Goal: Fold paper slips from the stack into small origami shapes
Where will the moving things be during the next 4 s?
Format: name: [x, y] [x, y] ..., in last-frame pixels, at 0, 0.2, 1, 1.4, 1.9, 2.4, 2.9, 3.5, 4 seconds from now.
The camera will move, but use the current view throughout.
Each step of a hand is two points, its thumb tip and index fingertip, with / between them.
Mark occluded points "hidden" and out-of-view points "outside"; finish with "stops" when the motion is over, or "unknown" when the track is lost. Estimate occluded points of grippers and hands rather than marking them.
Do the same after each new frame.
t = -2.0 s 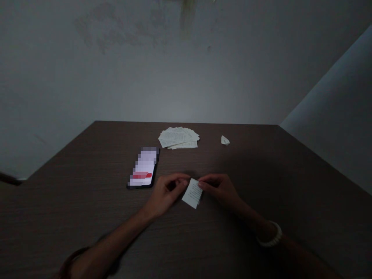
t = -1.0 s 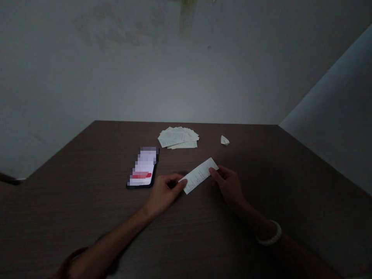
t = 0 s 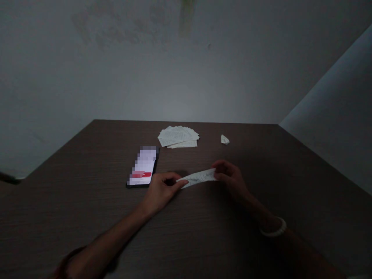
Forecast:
white printed paper slip: [198, 177] [198, 182] [192, 181] [194, 184] [197, 184] [199, 190] [199, 184] [200, 189] [200, 191]
left hand: [187, 181]/[185, 184] [188, 180]/[186, 179] [187, 179]/[186, 171] [190, 183]/[192, 175] [187, 180]/[186, 184] [186, 183]/[194, 184] [191, 185]/[192, 180] [194, 187]/[193, 183] [192, 184]/[190, 190]
right hand: [213, 174]/[213, 169] [208, 176]/[211, 171] [201, 181]/[200, 180] [200, 179]/[199, 179] [206, 176]/[206, 179] [209, 173]/[203, 177] [201, 179]/[201, 178] [199, 180]/[199, 177] [198, 184]/[198, 177]

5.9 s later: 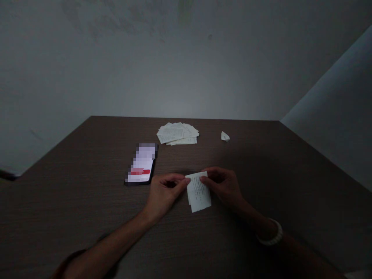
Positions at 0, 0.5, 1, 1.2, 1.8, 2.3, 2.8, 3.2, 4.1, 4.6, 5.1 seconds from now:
white printed paper slip: [198, 191] [199, 192] [199, 193] [199, 193] [199, 192] [199, 194] [196, 192] [196, 188] [195, 182] [195, 182] [194, 178]
right hand: [200, 179]/[201, 174] [202, 176]/[200, 174] [201, 175]/[200, 176] [201, 176]/[201, 176] [202, 174]/[202, 177] [202, 176]/[202, 178] [203, 178]/[203, 180] [203, 176]/[203, 176] [203, 175]/[204, 182] stops

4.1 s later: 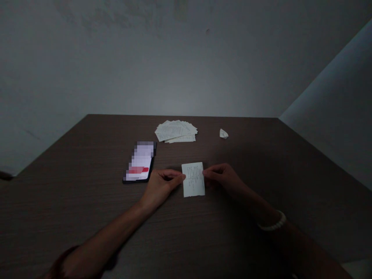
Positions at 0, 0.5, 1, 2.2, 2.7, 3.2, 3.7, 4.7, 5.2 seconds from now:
white printed paper slip: [194, 179] [193, 179] [193, 175] [192, 187] stops
left hand: [187, 176]/[186, 179] [186, 175]/[185, 178] [186, 174]/[185, 181] [182, 178]/[182, 180] [183, 178]/[183, 180] [182, 179]/[182, 180] [183, 179]/[184, 178] [184, 187]/[184, 177] [184, 190]/[184, 177]
right hand: [202, 172]/[202, 178] [201, 177]/[201, 179] [202, 172]/[201, 178] [200, 179]/[198, 173] [199, 175]/[198, 171] [200, 179]/[198, 173] [199, 179]/[197, 175] [203, 191]/[198, 176] [204, 200]/[197, 177]

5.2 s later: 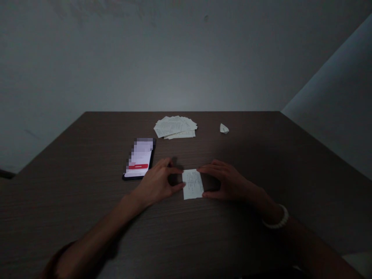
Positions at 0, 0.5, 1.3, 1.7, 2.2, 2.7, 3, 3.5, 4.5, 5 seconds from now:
white printed paper slip: [193, 184] [189, 171] [191, 167] [192, 165] [193, 165] [193, 166] [194, 166] [193, 167] [194, 172] [196, 172]
left hand: [185, 186]/[184, 173] [180, 177]/[186, 167] [183, 188]/[189, 188] [183, 189]/[191, 183] [183, 191]/[191, 182] [183, 191]/[191, 183] [183, 191]/[191, 183] [184, 191]/[190, 184] [186, 179]/[189, 167] [186, 177]/[188, 159]
right hand: [206, 196]/[198, 172] [203, 189]/[196, 175] [205, 188]/[190, 183] [204, 186]/[191, 180] [204, 186]/[191, 179] [207, 175]/[201, 171] [209, 173]/[204, 170] [213, 165]/[213, 164] [201, 174]/[194, 161] [201, 172]/[197, 163]

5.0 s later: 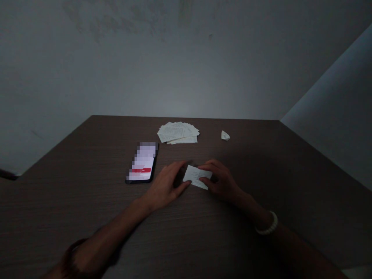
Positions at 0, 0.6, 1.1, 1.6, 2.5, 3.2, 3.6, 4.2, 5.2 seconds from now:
left hand: [188, 183]/[190, 165] [186, 177]/[186, 174] [185, 178]/[187, 178] [187, 190]/[189, 189] [189, 192]/[193, 182] [183, 178]/[187, 178] [187, 181]/[188, 172] [183, 189]/[193, 183] [187, 179]/[188, 174]
right hand: [202, 178]/[198, 169] [202, 175]/[203, 169] [205, 175]/[203, 177] [208, 174]/[204, 169] [207, 180]/[200, 180] [203, 184]/[198, 180] [206, 174]/[200, 169] [204, 177]/[202, 170] [200, 178]/[198, 178]

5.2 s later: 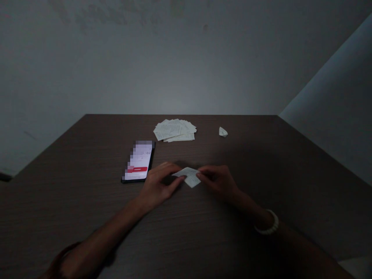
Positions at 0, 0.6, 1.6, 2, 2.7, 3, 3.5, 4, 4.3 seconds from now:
white printed paper slip: [189, 177] [192, 183] [188, 191] [188, 189] [189, 186] stops
left hand: [184, 177]/[184, 172] [186, 183]/[190, 177] [189, 185]/[190, 190] [189, 184]/[188, 191] [184, 181]/[186, 183] [186, 187]/[187, 182] [186, 188]/[179, 187] [185, 188]/[179, 188] [184, 188]/[187, 182]
right hand: [197, 176]/[196, 175] [197, 173]/[196, 174] [194, 185]/[193, 186] [193, 184]/[193, 186] [197, 181]/[193, 181] [198, 182]/[191, 182] [200, 181]/[198, 183] [195, 182]/[195, 183] [195, 182]/[195, 183]

